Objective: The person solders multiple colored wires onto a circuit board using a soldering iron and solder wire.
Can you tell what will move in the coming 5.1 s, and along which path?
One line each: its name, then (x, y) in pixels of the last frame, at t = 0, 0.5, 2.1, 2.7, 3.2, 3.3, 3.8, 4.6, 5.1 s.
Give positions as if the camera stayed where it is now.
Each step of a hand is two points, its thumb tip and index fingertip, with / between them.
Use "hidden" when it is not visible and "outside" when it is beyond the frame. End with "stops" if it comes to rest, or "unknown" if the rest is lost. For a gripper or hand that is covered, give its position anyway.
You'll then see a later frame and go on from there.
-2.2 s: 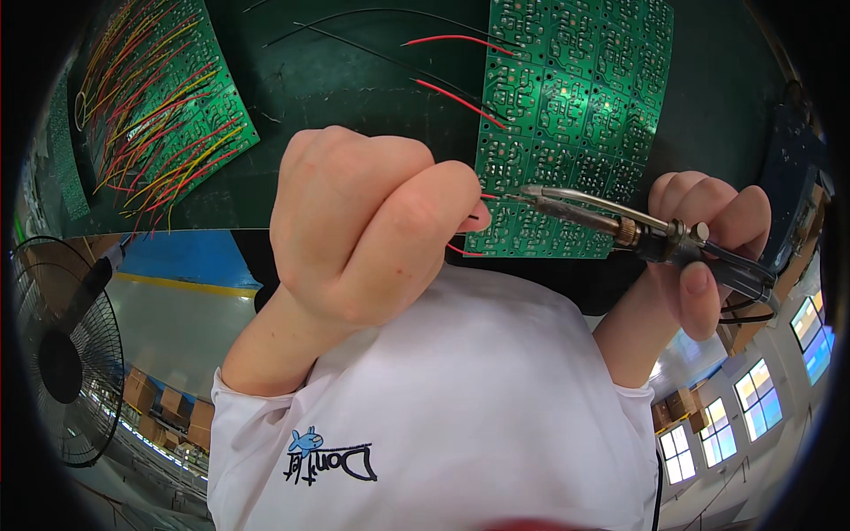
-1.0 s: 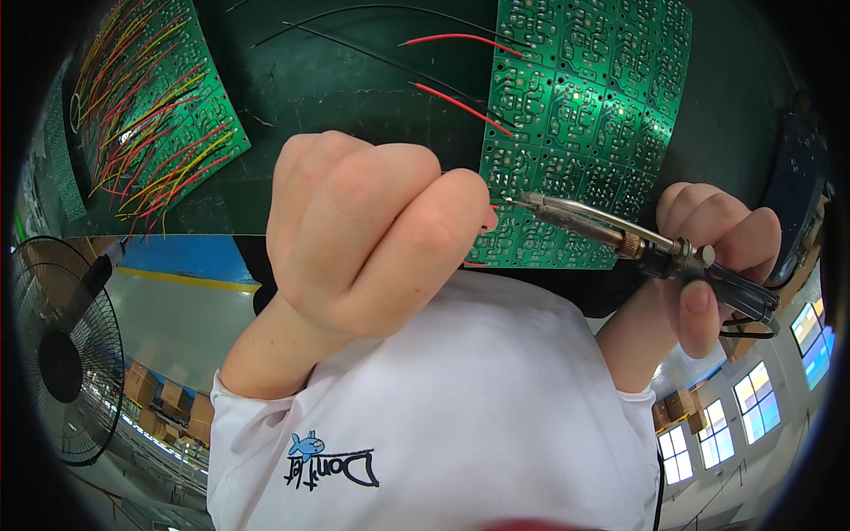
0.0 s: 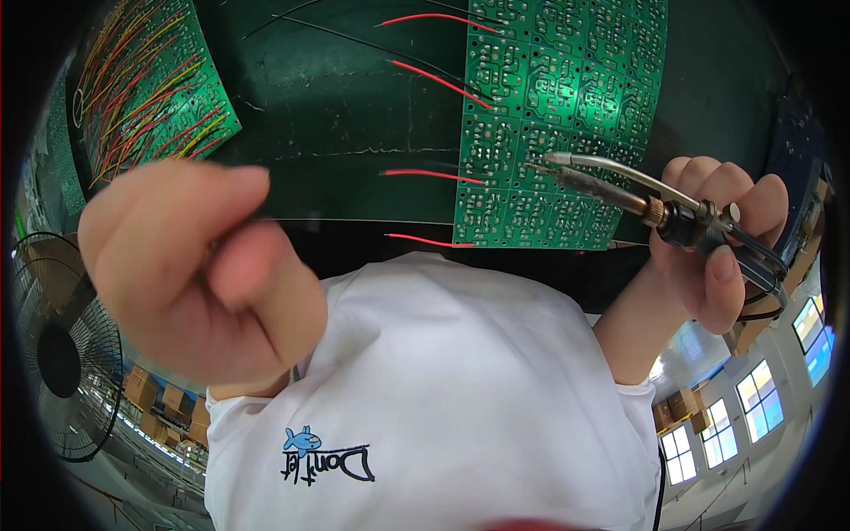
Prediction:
soldering iron with solder feed tube: (671, 218) (689, 206) (673, 250) (698, 245) (704, 230) (707, 227) (706, 225) (710, 214) (732, 221)
green circuit board panel: (558, 113) (586, 86) (632, 84) stops
thin black wire: hidden hidden (532, 208) hidden hidden hidden (437, 222) stops
left hand: (308, 226)/(225, 184) (471, 182)/(465, 157) (493, 179)/(463, 202) (463, 201)/(456, 191) unknown
right hand: (717, 271)/(738, 234) (732, 256)/(744, 226) (712, 302)/(743, 264) (729, 273)/(738, 247) (735, 260)/(733, 233) (736, 257)/(734, 231) (733, 243)/(730, 223) (740, 239)/(734, 223) (765, 240)/(760, 222)

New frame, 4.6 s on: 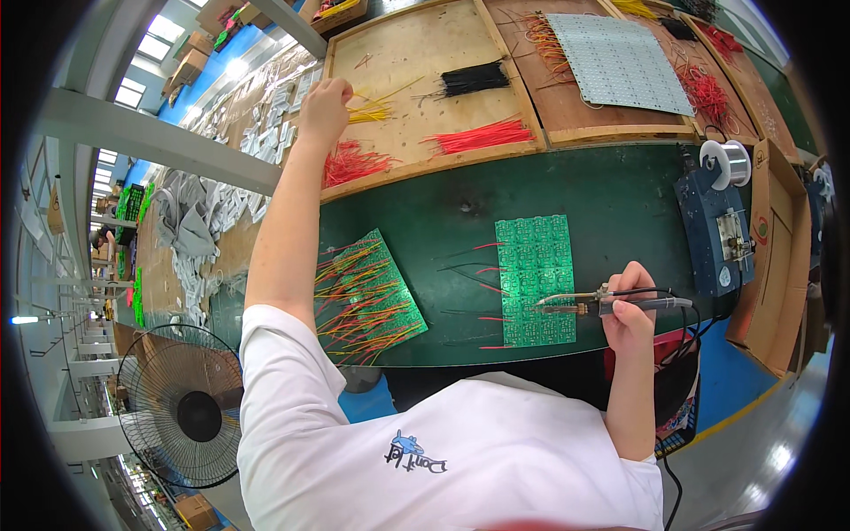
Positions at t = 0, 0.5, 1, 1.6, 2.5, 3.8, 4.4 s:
soldering iron with solder feed tube: (598, 304) (611, 298) (593, 229) (577, 231) (578, 232) (584, 229) (589, 233)
bunch of yellow wires: (365, 106) (473, 191) (484, 242) (486, 248) (481, 254) (481, 257) (458, 232)
left hand: (343, 96)/(346, 93) (449, 178)/(446, 185) (494, 231)/(483, 239) (500, 234)/(485, 242) (499, 236)/(485, 246) (499, 238)/(483, 249) (460, 228)/(446, 239)
right hand: (616, 303)/(628, 296) (629, 290)/(640, 282) (608, 218)/(622, 210) (590, 224)/(610, 212) (593, 226)/(608, 213) (597, 222)/(612, 210) (606, 223)/(619, 212)

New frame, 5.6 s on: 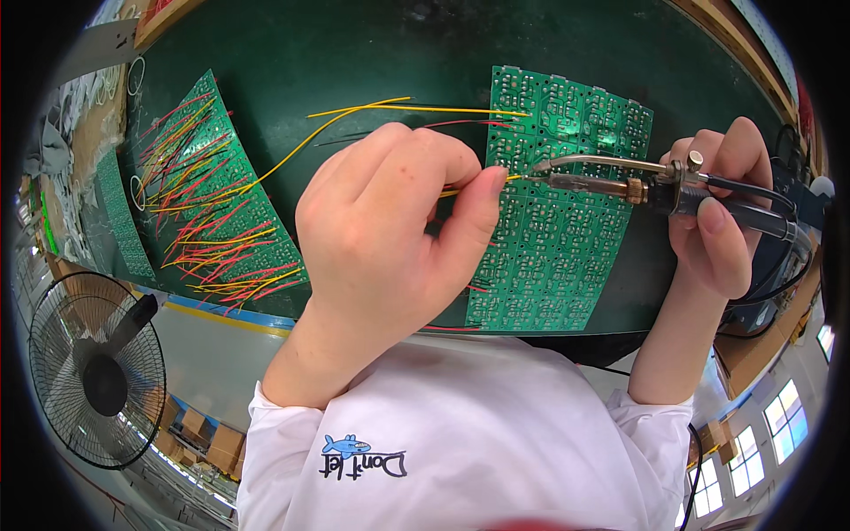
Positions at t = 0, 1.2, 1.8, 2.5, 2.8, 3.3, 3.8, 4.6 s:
soldering iron with solder feed tube: (660, 196) (673, 175) (674, 163) (720, 145) (707, 200) (667, 244) (637, 258) (655, 262)
green circuit board panel: (560, 204) (560, 204) (526, 242) (546, 190) stops
bunch of yellow wires: (449, 192) (324, 109) (155, 78) (449, 116) (453, 216) (471, 205) (466, 213) (469, 214)
left hand: (489, 164)/(459, 184) (309, 121)/(297, 103) (130, 99)/(137, 86) (423, 144)/(393, 160) (432, 232)/(406, 255) (439, 201)/(425, 217) (428, 210)/(406, 230) (428, 209)/(410, 225)
right hand: (710, 215)/(723, 185) (722, 186)/(727, 167) (724, 173)/(722, 156) (757, 160)/(755, 156) (759, 226)/(764, 215) (711, 273)/(725, 251) (670, 285)/(706, 255) (694, 289)/(716, 255)

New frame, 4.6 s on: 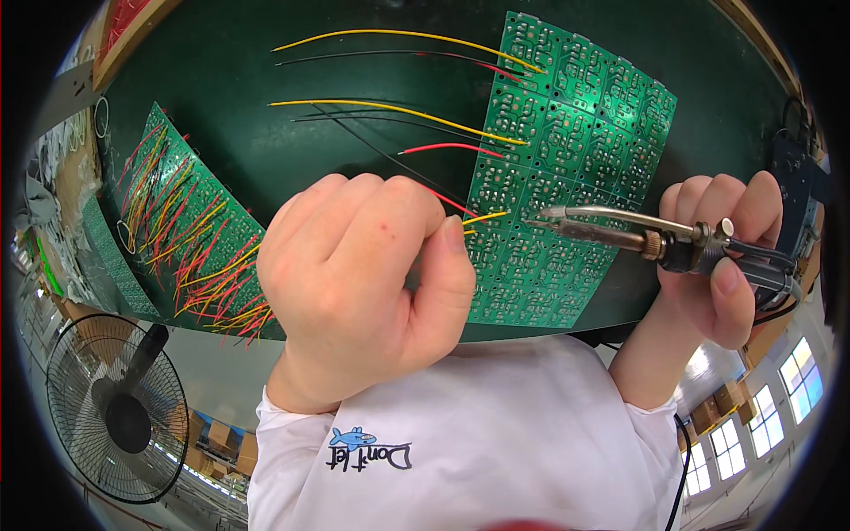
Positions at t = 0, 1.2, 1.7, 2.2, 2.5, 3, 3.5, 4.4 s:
soldering iron with solder feed tube: (676, 252) (642, 280) (624, 285) (627, 281) (650, 269) (655, 254) stops
bunch of yellow wires: (475, 220) (467, 261) (435, 275) (479, 257) (474, 258) hidden hidden hidden
left hand: (430, 219)/(411, 240) (443, 250)/(424, 261) (456, 246)/(427, 262) (459, 249)/(430, 265) (444, 252)/(429, 267) unknown
right hand: (718, 282)/(737, 242) (678, 305)/(704, 281) (660, 325)/(695, 284) (663, 320)/(696, 282) (697, 297)/(710, 263) (696, 270)/(701, 248) (696, 255)/(697, 236) (688, 260)/(694, 244)

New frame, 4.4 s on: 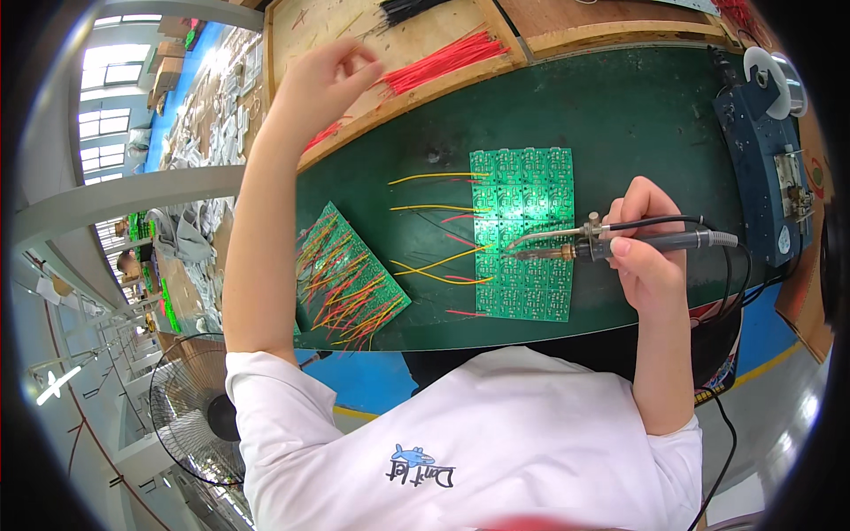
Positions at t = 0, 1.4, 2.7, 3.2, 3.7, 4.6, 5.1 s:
soldering iron with solder feed tube: (590, 248) (585, 249) (598, 322) (591, 323) (593, 326) (589, 324) (586, 321)
bunch of red wires: (323, 135) outside (500, 273) (520, 281) (493, 282) (475, 249) (508, 261)
left hand: (375, 68)/(365, 64) (357, 14)/(353, 7) (474, 311)/(468, 304) (475, 322)/(468, 311) (464, 331)/(447, 314) (464, 314)/(448, 305) (483, 308)/(473, 306)
right hand: (614, 244)/(634, 235) (612, 246)/(629, 235) (615, 331)/(643, 306) (603, 338)/(635, 309) (606, 340)/(635, 307) (606, 344)/(634, 312) (603, 339)/(627, 312)

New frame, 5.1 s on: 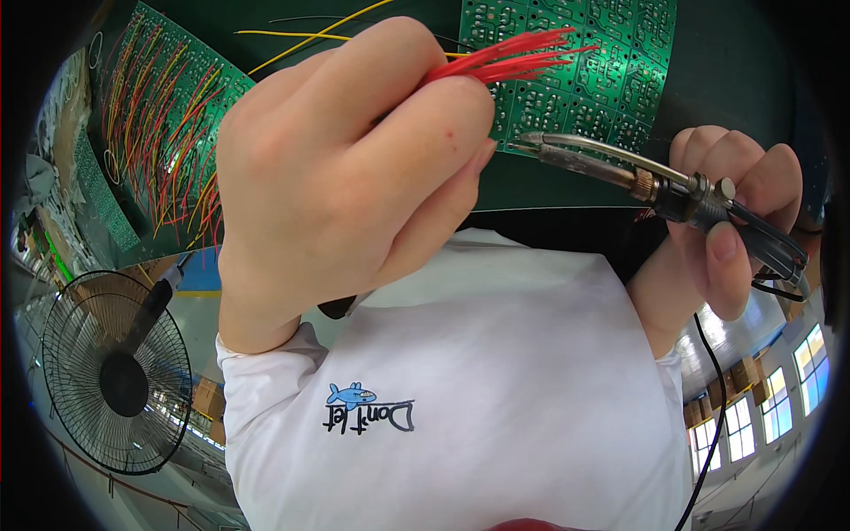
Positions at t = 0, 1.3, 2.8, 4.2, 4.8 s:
soldering iron with solder feed tube: (668, 196) (683, 193) (687, 189) hidden (680, 195)
bunch of red wires: (494, 60) (500, 48) (443, 121) (477, 119) (429, 122)
left hand: (465, 131)/(447, 126) (458, 121)/(446, 116) (455, 86)/(401, 105) (450, 77)/(399, 105) (466, 98)/(401, 98)
right hand: (713, 245)/(742, 210) (729, 242)/(752, 208) (729, 232)/(757, 190) unknown

